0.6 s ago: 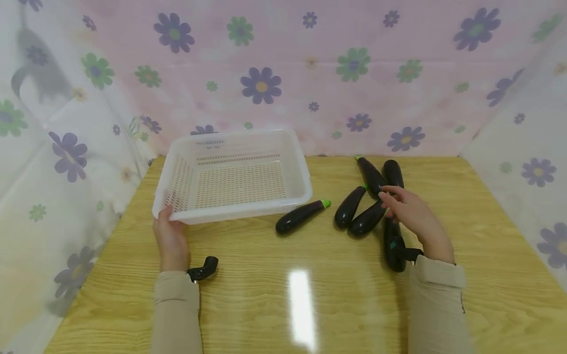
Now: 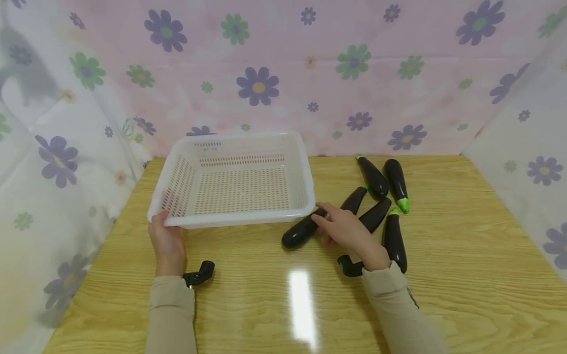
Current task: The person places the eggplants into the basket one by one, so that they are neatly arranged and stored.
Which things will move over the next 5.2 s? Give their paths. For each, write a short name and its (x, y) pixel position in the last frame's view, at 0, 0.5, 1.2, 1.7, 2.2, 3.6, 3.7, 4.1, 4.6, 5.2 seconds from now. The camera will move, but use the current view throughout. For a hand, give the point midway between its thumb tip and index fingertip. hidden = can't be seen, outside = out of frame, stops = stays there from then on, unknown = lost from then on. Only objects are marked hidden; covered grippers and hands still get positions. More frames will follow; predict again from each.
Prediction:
dark purple eggplant with green stem: (303, 230) (310, 235) (330, 197) (334, 191) (331, 171) (284, 166) (281, 166) (275, 178) (272, 185) (271, 187)
right hand: (319, 212) (308, 213) (333, 189) (348, 174) (346, 157) (284, 177) (281, 179) (277, 190) (276, 196) (276, 204)

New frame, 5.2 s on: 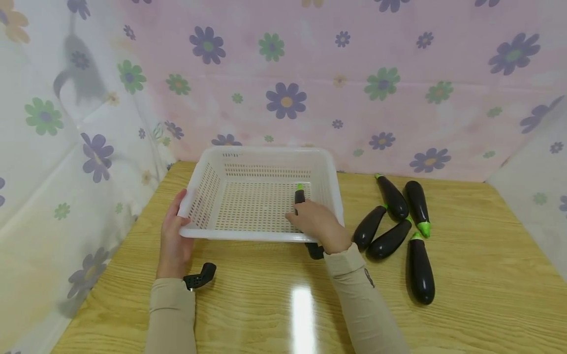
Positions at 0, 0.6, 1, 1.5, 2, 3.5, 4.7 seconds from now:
dark purple eggplant with green stem: (300, 199) (316, 196) (323, 213) stops
dark purple eggplant with green stem: (421, 269) (421, 269) (421, 269) (421, 269) (421, 269) (421, 269) (427, 251)
right hand: (295, 215) (299, 211) (294, 204) (298, 205) (322, 203) (424, 222) (424, 218)

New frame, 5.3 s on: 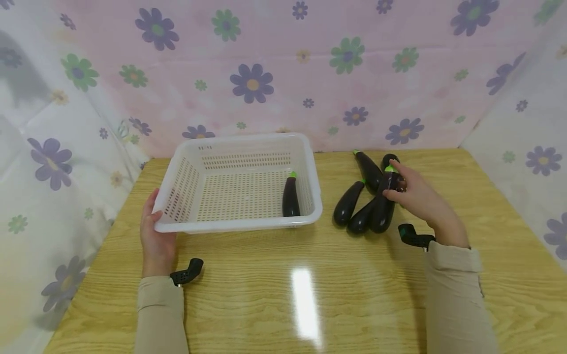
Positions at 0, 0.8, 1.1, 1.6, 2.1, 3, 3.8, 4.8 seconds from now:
dark purple eggplant with green stem: (384, 201) (355, 185) (338, 174) (312, 171) (282, 180) (265, 191) (275, 192) (279, 195)
right hand: (394, 173) (368, 157) (357, 150) (325, 149) (284, 165) (263, 188) (268, 193) (275, 200)

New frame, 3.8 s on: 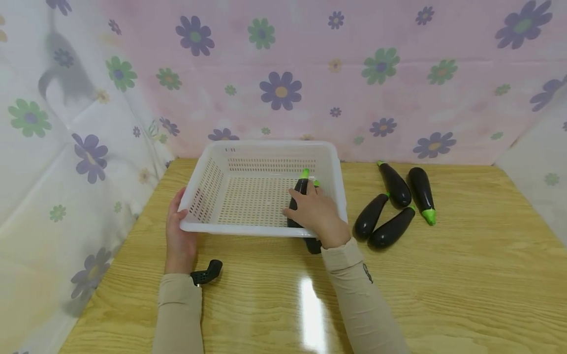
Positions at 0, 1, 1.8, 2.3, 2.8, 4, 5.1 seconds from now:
dark purple eggplant with green stem: (299, 200) (305, 203) (310, 210) stops
right hand: (291, 199) (297, 207) (298, 206) (314, 203) (344, 185) (382, 195) (361, 196)

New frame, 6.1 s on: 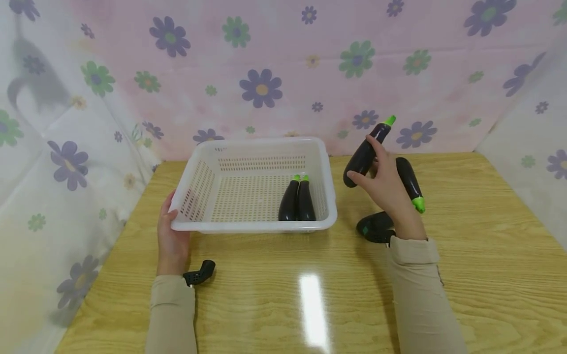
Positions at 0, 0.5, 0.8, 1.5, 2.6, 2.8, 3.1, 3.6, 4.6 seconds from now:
dark purple eggplant with green stem: (367, 153) (354, 143) (336, 146) (290, 166) (263, 174) (263, 180) (267, 188) (267, 172) (267, 196)
right hand: (364, 154) (351, 148) (334, 152) (288, 172) (261, 173) (260, 180) (263, 187) (264, 171) (264, 186)

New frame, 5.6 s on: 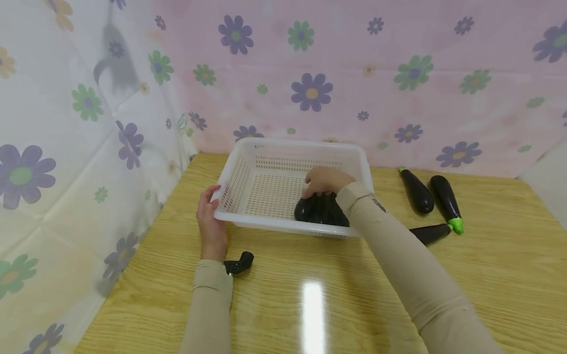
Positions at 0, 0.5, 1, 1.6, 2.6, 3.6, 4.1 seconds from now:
right hand: (309, 188) (310, 181) (317, 186) (335, 179) (405, 194) (430, 197) (446, 203)

